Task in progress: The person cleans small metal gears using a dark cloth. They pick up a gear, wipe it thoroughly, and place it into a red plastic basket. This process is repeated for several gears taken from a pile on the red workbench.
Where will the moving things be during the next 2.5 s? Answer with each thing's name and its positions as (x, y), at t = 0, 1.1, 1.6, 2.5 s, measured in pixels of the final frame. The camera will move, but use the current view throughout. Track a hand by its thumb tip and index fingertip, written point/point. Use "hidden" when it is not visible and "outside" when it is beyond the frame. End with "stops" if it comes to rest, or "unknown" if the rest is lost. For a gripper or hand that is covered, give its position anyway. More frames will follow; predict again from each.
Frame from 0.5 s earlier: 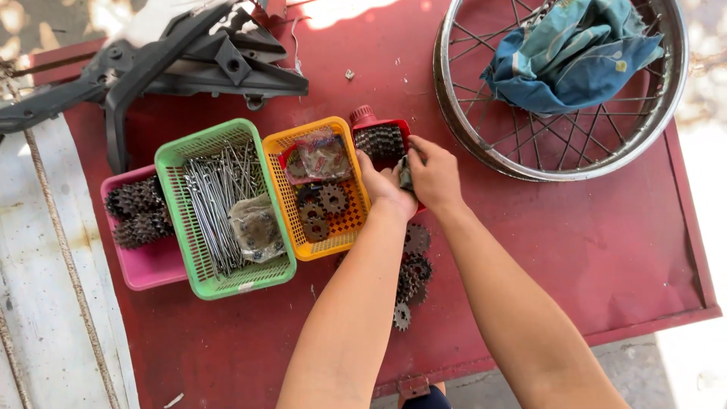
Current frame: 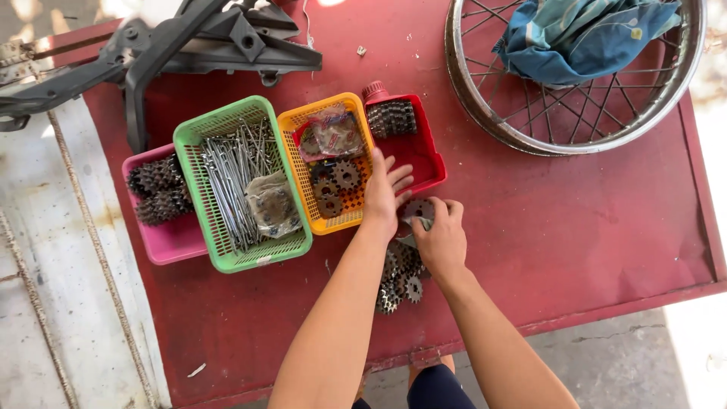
dark grey-green cloth: (413, 231) (403, 376) outside outside
left hand: (373, 148)/(391, 160) (381, 362)/(413, 360) outside outside
right hand: (414, 220)/(431, 201) outside/(398, 393) outside outside

